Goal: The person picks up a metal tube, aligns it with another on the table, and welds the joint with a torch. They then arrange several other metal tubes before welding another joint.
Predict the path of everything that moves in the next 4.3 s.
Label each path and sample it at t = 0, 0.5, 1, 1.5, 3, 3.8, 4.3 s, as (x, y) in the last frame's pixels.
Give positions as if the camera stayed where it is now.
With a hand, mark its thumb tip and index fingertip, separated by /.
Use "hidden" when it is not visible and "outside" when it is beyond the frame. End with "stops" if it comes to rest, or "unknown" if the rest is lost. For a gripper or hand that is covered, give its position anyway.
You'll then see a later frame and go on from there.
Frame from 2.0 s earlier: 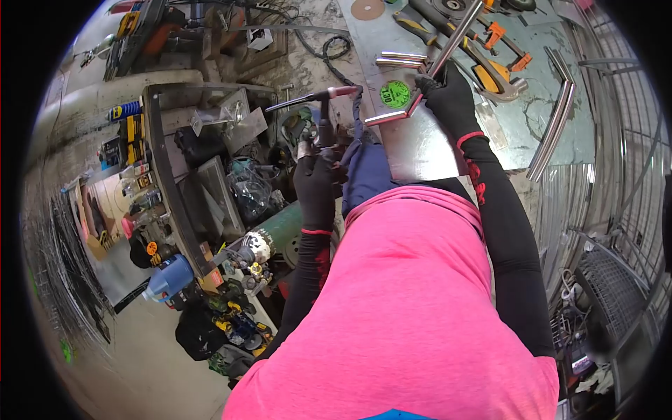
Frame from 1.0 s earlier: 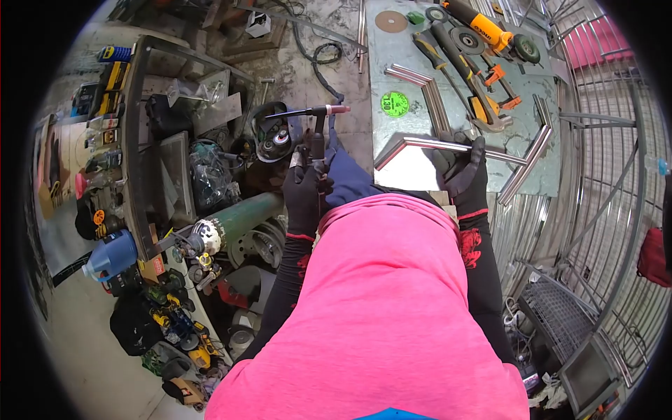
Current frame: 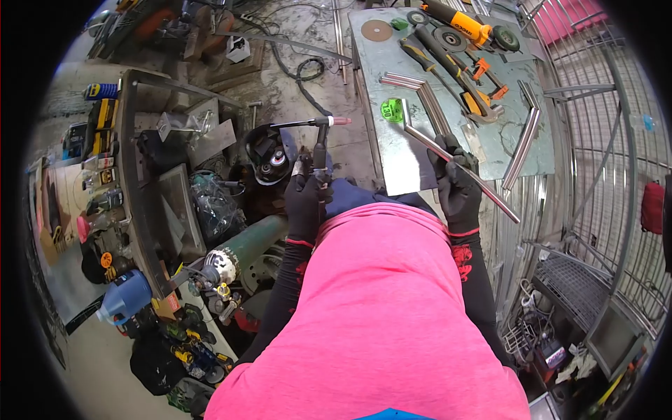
TIG welding torch with pink nozzle: (319, 147) (316, 152) (310, 155) (318, 156) (352, 163) stops
angled stainless steel tube: (449, 159) (414, 177) (415, 169) (398, 156) (392, 143) stops
left hand: (319, 171)/(321, 169) (307, 178)/(308, 168) (302, 177)/(304, 178) (315, 178)/(323, 173) (362, 183)/(368, 186) stops
right hand: (455, 164)/(455, 152) (405, 200)/(409, 175) (412, 188)/(424, 175) (404, 168)/(411, 158) (360, 166)/(362, 171) (360, 164)/(360, 166) (360, 164)/(360, 165)

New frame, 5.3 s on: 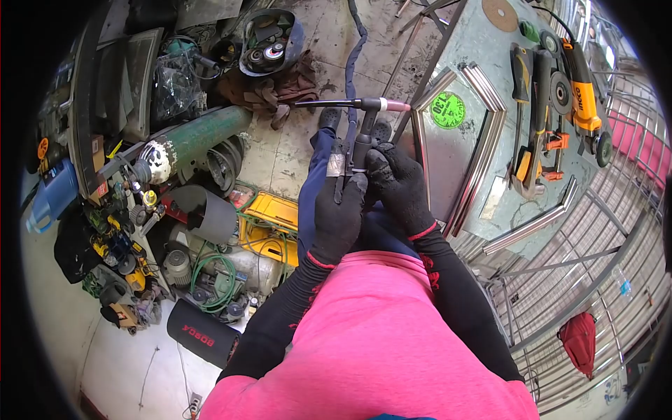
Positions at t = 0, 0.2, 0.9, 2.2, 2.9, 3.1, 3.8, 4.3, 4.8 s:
right hand: (370, 156)/(365, 147) (370, 157)/(366, 146) (370, 158)/(365, 152) (372, 157)/(367, 142) (372, 159)/(366, 145) (374, 158)/(367, 143) (369, 173)/(368, 152) (373, 159)/(368, 146) (373, 161)/(366, 152)

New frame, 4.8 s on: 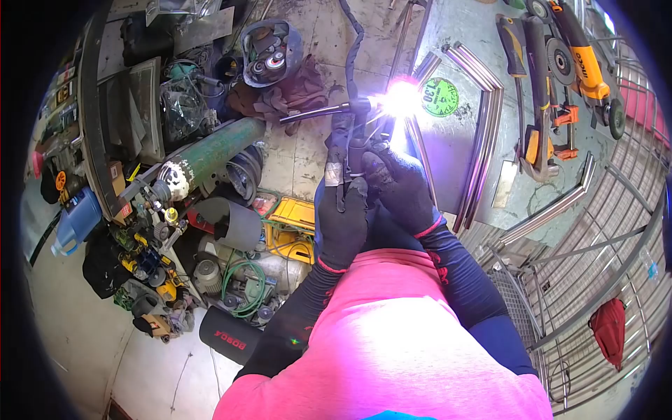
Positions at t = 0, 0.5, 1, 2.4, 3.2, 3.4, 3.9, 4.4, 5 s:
left hand: (357, 185)/(357, 174) (357, 184)/(357, 171) (358, 183)/(359, 176) (358, 186)/(354, 191) (359, 184)/(340, 158) (360, 187)/(349, 168) (359, 181)/(343, 155) (358, 184)/(352, 173) (360, 182)/(350, 161)

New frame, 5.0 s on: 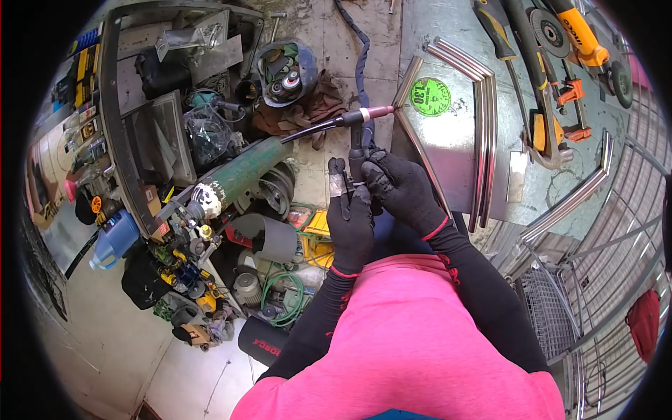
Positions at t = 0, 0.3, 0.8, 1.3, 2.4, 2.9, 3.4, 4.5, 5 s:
left hand: (363, 190)/(354, 172) (360, 195)/(363, 188) (361, 190)/(348, 170) (359, 193)/(359, 186) (356, 189)/(343, 169) (353, 189)/(351, 182) (349, 190)/(323, 159) stops
right hand: (365, 169)/(363, 159) (366, 171)/(366, 154) (364, 170)/(363, 157) (366, 170)/(364, 157) (363, 171)/(361, 158) (363, 171)/(362, 150) (360, 170)/(359, 158) (360, 170)/(359, 151) (359, 170)/(359, 146)

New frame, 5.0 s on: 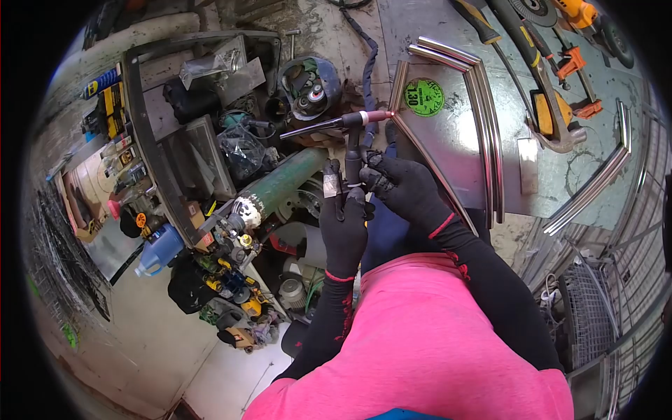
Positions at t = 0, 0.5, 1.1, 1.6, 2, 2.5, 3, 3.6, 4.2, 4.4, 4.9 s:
left hand: (356, 193)/(334, 167) (354, 190)/(355, 182) (357, 194)/(344, 176) (356, 192)/(349, 177) (358, 194)/(352, 184) (359, 194)/(357, 188) (361, 197)/(344, 178) (363, 193)/(358, 187) (354, 193)/(353, 188) (358, 193)/(357, 189) (359, 194)/(334, 171)

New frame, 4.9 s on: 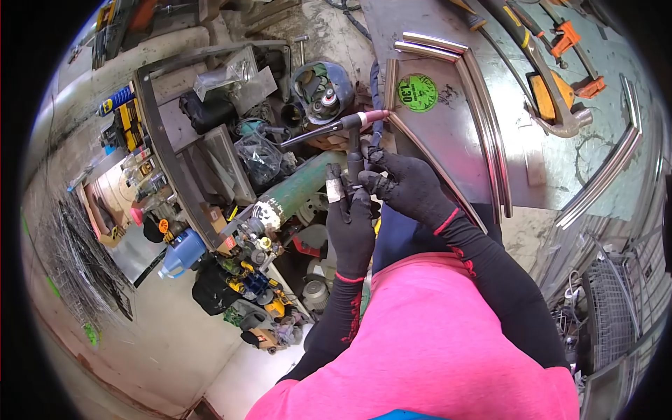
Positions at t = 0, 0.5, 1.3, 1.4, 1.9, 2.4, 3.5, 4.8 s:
TIG welding torch with pink nozzle: (355, 154) (358, 154) (313, 186) (312, 189) (297, 161) (274, 149) (286, 145) (347, 141)
angled stainless steel tube: (421, 147) (421, 147) (421, 147) (421, 147) (420, 143) (425, 147) (440, 156) (439, 160)
left hand: (361, 193)/(337, 172) (367, 192)/(366, 194) (312, 209)/(333, 203) (313, 212)/(330, 206) (294, 183)/(308, 174) (284, 169)/(288, 164) (287, 169)/(295, 163) (329, 171)/(338, 170)
right hand: (363, 180)/(365, 153) (367, 181)/(366, 154) (390, 250)/(387, 218) (412, 242)/(411, 214) (418, 168)/(428, 148) (426, 171)/(431, 148) (434, 169)/(445, 162) (426, 159)/(434, 142)

